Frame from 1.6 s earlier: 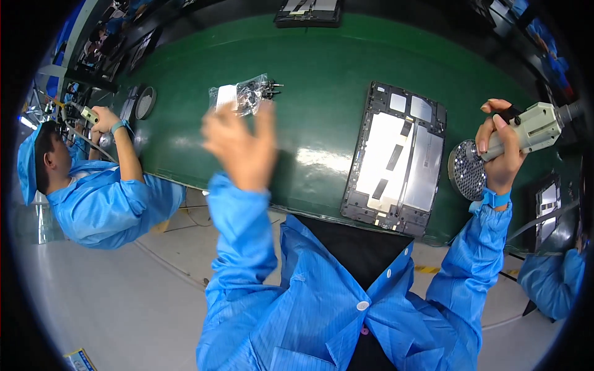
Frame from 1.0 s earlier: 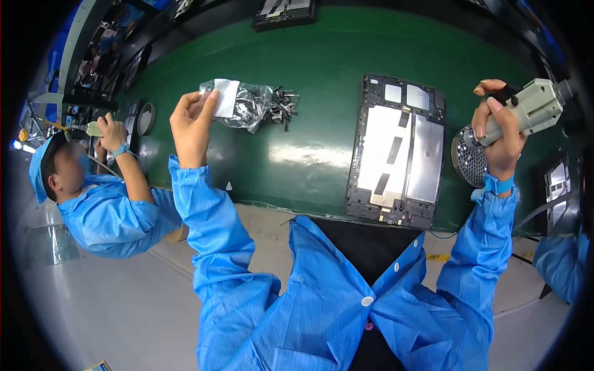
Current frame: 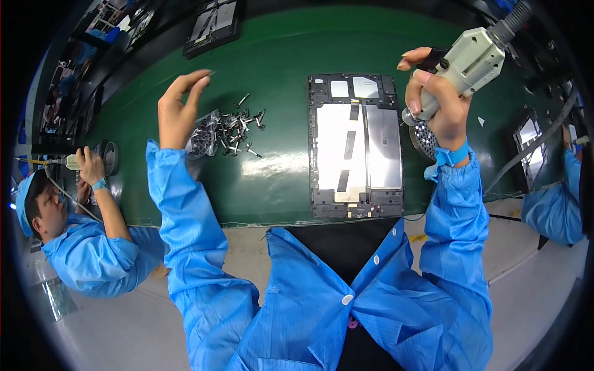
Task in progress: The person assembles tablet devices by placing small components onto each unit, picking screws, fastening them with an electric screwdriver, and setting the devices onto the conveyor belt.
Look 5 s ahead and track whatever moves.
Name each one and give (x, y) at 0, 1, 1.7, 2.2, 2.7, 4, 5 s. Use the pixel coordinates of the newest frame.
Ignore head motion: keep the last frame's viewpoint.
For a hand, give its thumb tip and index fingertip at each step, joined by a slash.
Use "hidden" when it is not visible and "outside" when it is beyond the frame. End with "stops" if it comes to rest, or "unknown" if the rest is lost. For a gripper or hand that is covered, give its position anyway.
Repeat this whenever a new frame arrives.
pale electric screwdriver: (464, 70) (459, 71) (460, 76) (423, 49) (329, 51) (321, 65) (320, 65)
open-backed tablet in black holder: (356, 146) (356, 146) (356, 146) (350, 154) (363, 164) (367, 171) (368, 171)
small black and silver component: (210, 73) (305, 71) (313, 75) (307, 80) (325, 98) hidden hidden
left hand: (210, 82)/(207, 74) (294, 65)/(295, 64) (305, 77)/(303, 70) (297, 84)/(298, 79) (313, 100)/(315, 98) (319, 105)/(323, 99) (319, 105)/(322, 98)
right hand: (424, 73)/(407, 54) (418, 80)/(400, 59) (418, 80)/(406, 62) (385, 65)/(376, 54) (295, 28)/(292, 34) (292, 40)/(291, 55) (290, 43)/(288, 53)

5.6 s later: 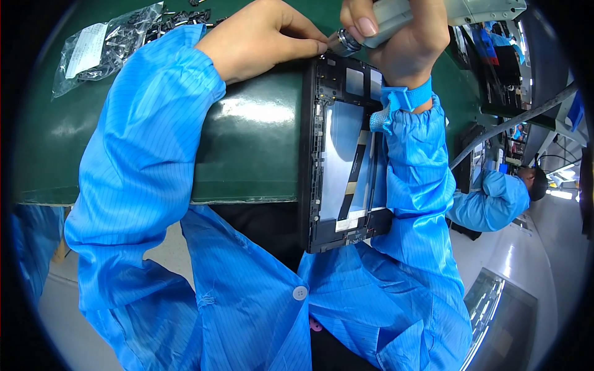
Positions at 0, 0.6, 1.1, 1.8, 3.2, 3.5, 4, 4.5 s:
pale electric screwdriver: (394, 16) (386, 16) (346, 35) outside (478, 100) (476, 100) (499, 116) (500, 116)
open-backed tablet in black holder: (347, 153) (350, 155) (354, 160) (354, 166) outside outside stops
left hand: (314, 50)/(313, 44) (310, 49)/(310, 43) (306, 54)/(306, 47) (328, 231)/(337, 174) outside (387, 3)/outside (389, 110)/(397, 91) (390, 100)/(400, 89)
right hand: outside outside outside outside (465, 78)/(460, 69) (466, 77)/(460, 68) (517, 87)/(492, 58) (514, 90)/(493, 61)

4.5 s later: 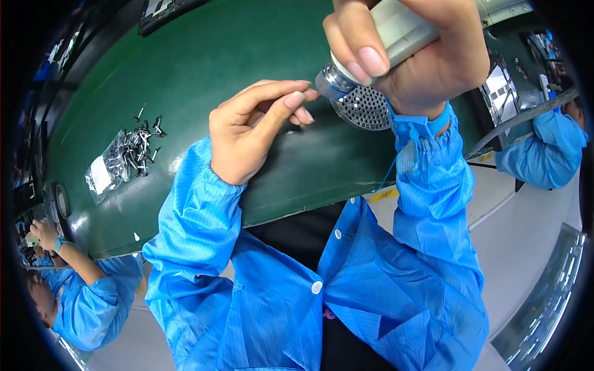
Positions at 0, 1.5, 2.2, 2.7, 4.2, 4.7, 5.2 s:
pale electric screwdriver: (399, 32) outside (413, 3) (451, 3) outside (200, 16) (189, 61)
open-backed tablet in black holder: hidden hidden outside (265, 124) (280, 145) (294, 163) (296, 161)
small black and silver component: hidden hidden hidden hidden (219, 68) (236, 84) hidden
left hand: (296, 104)/(304, 84) (253, 20)/(250, 16) outside (235, 152)/(207, 123) (204, 72)/(203, 73) (224, 87)/(230, 83) (224, 90)/(233, 82)
right hand: outside (347, 9)/(312, 3) (362, 8)/(353, 6) outside outside/(186, 1) (138, 34)/(147, 39) (147, 41)/(152, 60)

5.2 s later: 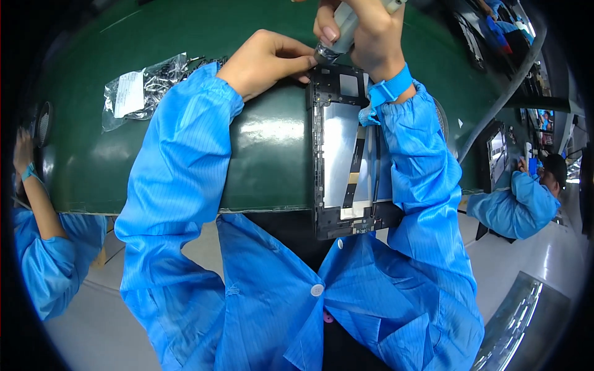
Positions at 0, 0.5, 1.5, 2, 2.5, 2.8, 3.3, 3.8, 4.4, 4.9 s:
pale electric screwdriver: (346, 23) (332, 37) outside (504, 90) (488, 92) (480, 100) (460, 107) (467, 104) (494, 96) (459, 78)
open-backed tablet in black holder: (353, 151) (353, 152) (340, 159) (331, 88) outside outside stops
open-backed tablet in black holder: hidden hidden hidden hidden hidden hidden hidden hidden (487, 31) (432, 17)
left hand: (314, 63)/(316, 61) (312, 63)/(314, 57) (284, 58)/(281, 56) (310, 159)/(324, 116) outside (413, 116)/(417, 100) (479, 270)/(484, 247) (479, 288)/(487, 280) (371, 0)/outside (414, 15)/(387, 8)
right hand: outside outside outside/(279, 3) (490, 71)/(484, 55) (466, 80)/(458, 74) (456, 86)/(450, 79) (458, 84)/(447, 76) (461, 90)/(452, 84) (463, 89)/(454, 74) (446, 80)/(449, 61)

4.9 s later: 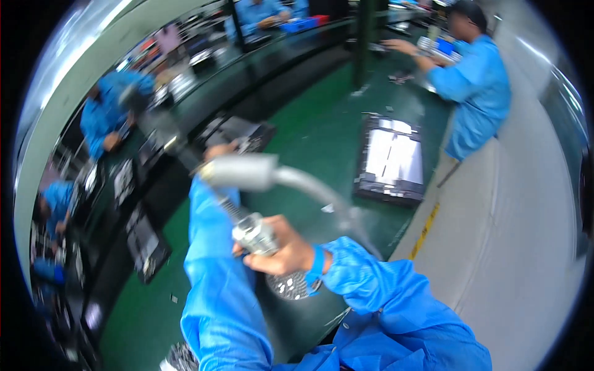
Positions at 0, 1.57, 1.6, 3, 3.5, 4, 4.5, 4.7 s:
pale electric screwdriver: (255, 235) (210, 255) (207, 255) (194, 328) (199, 332) (202, 338) (202, 336) (201, 342)
open-backed tablet in black holder: (237, 135) (262, 355) (262, 355) (260, 363) (259, 361) (258, 363) (258, 364) (260, 368)
small black and silver component: (174, 299) (174, 295) (174, 295) (220, 318) hidden hidden hidden hidden
left hand: (235, 142)/(223, 158) (171, 284)/(163, 286) (170, 285)/(163, 287) (217, 320)/(217, 313) (215, 317)/(216, 307) (213, 317)/(216, 311) (215, 318)/(216, 311) (187, 329)/(186, 322)
right hand: (247, 263)/(233, 246) (207, 279)/(193, 273) (204, 280)/(190, 275) (165, 324)/(166, 321) (164, 324)/(171, 324) (163, 331)/(167, 329) (162, 329)/(177, 332) (159, 335)/(171, 336)

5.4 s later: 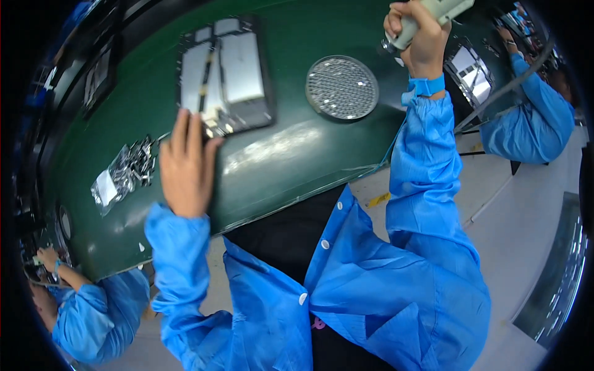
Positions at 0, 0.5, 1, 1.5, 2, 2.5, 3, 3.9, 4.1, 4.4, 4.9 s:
pale electric screwdriver: (432, 14) (366, 29) (350, 48) (347, 56) (349, 53) (350, 47) (351, 46) (354, 46) (357, 44) (353, 43) (445, 16)
open-backed tablet in black holder: (225, 77) (184, 15) (138, 47) stops
left hand: (210, 146)/(192, 118) (172, 42)/(153, 32) (192, 101)/(188, 108) (193, 100)/(191, 100) (193, 100)/(190, 100) (194, 101)/(192, 104) (194, 101)/(193, 105) (325, 96)/(301, 80) (340, 93)/(307, 82) (336, 93)/(308, 84) (421, 6)/outside
right hand: (388, 2)/outside (324, 39)/(314, 36) (322, 39)/(310, 33) (321, 40)/(309, 35) (319, 41)/(308, 33) (318, 39)/(309, 36) (317, 41)/(309, 33) (329, 19)/(317, 6) (333, 10)/outside (322, 9)/(309, 0) (429, 41)/(429, 22)

